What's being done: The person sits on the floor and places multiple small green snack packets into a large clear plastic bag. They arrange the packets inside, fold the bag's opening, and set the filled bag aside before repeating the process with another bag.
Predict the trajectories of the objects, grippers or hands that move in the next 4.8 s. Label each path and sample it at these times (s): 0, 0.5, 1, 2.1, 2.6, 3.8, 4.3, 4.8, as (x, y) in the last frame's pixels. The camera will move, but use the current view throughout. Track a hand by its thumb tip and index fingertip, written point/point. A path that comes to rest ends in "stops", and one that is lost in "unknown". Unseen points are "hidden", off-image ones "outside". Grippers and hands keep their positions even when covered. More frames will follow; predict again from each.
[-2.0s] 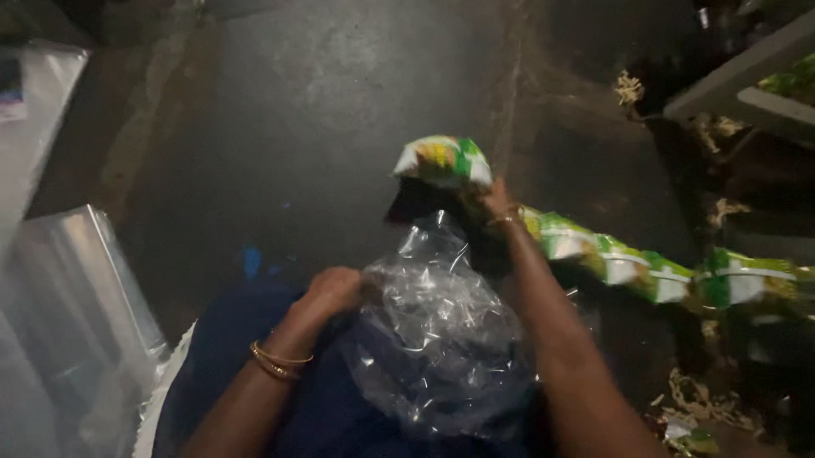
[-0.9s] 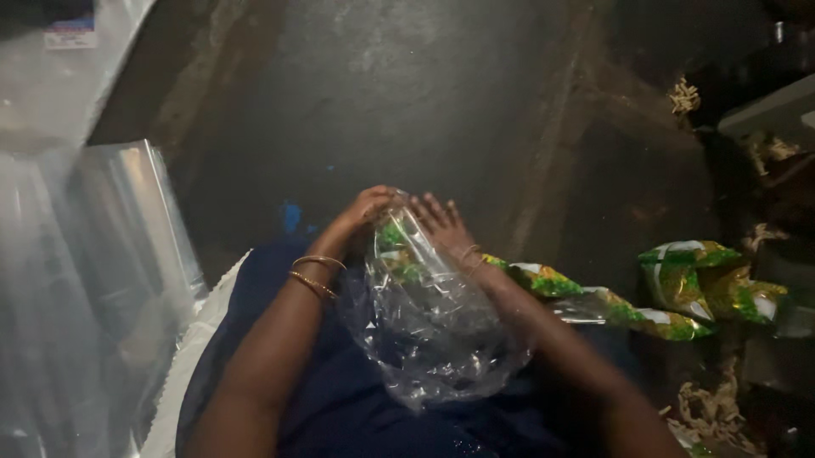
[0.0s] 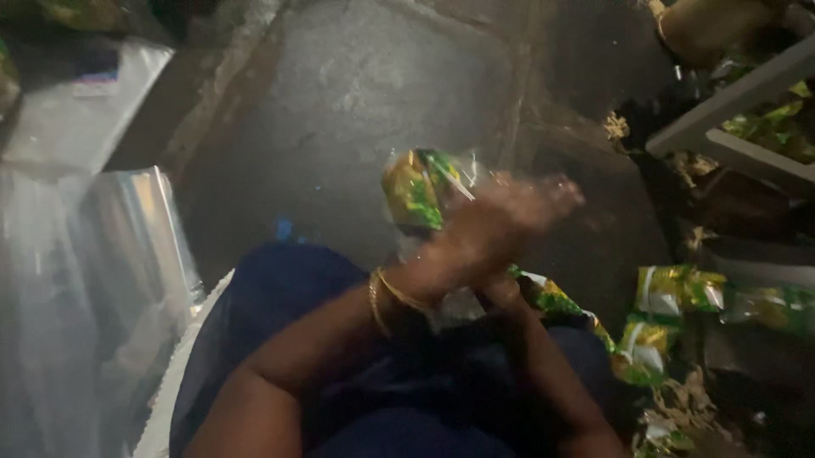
clear plastic bag: (461, 223) (509, 249) (470, 240) (417, 257) (430, 240) (409, 217) (398, 199) (410, 195)
strip of green snack packets: (541, 293) (522, 261) (530, 278) (495, 277) (490, 258) (467, 246) (467, 246) (435, 236)
left hand: (534, 216)/(579, 190) (420, 240)/(405, 220) (367, 222)/(337, 186) (395, 218)/(400, 195) (393, 217)/(390, 196) (378, 186)/(349, 162) (360, 201)/(363, 194) (365, 186)/(353, 180)
right hand: (440, 214)/(450, 165) (459, 185)/(468, 159) (455, 178)/(479, 167) (401, 216)/(423, 182) (446, 273)/(452, 234) (395, 238)/(392, 198) (379, 204)/(378, 175) (481, 251)/(472, 244)

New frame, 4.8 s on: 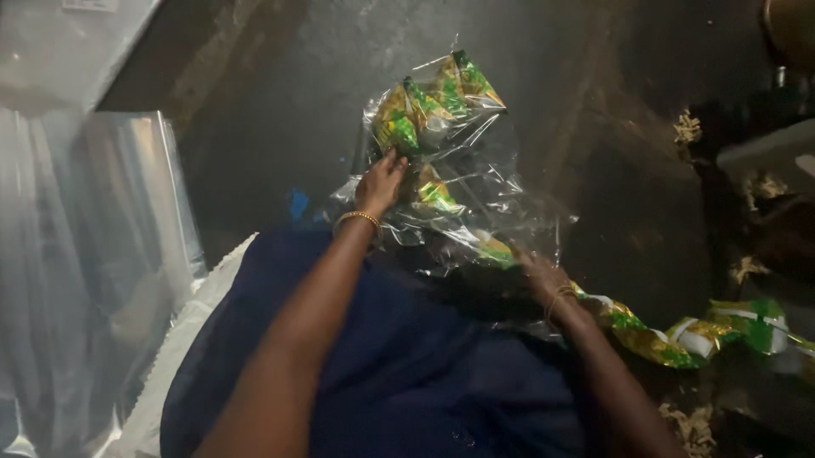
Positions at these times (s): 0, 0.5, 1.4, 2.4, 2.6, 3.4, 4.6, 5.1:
clear plastic bag: (452, 178) (438, 178) (450, 158) (460, 158) (465, 161) (449, 150) (390, 152) (491, 222)
strip of green snack packets: (471, 229) (419, 185) (429, 144) (433, 162) (438, 164) (415, 141) (345, 129) (475, 157)
left hand: (405, 161)/(392, 149) (392, 151)/(400, 156) (397, 189)/(400, 189) (409, 188)/(410, 172) (406, 179)/(397, 171) (364, 195)/(360, 180) (417, 265)/(420, 237) (441, 318)/(449, 294)
right hand: (519, 256)/(509, 244) (432, 217)/(422, 182) (402, 173)/(414, 157) (515, 267)/(523, 230) (511, 240)/(503, 234) (413, 204)/(413, 173) (371, 185)/(343, 167) (412, 198)/(406, 166)

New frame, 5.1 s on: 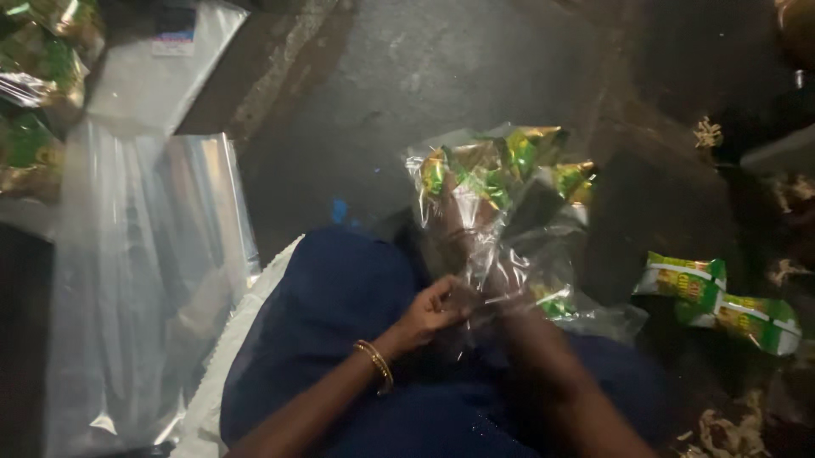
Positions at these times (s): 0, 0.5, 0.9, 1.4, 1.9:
clear plastic bag: (509, 229) (549, 248) (534, 262) (557, 277) (547, 279)
strip of green snack packets: (490, 172) (496, 195) (507, 205) (541, 218) (510, 210)
left hand: (467, 319)/(473, 297) (507, 309)/(511, 264) (650, 320)/(660, 293) (588, 415)/(630, 398) (456, 245)/(442, 204)
right hand: (435, 213)/(428, 183) (508, 241)/(497, 222) (574, 239)/(613, 238) (574, 238)/(605, 237) (484, 262)/(503, 233)

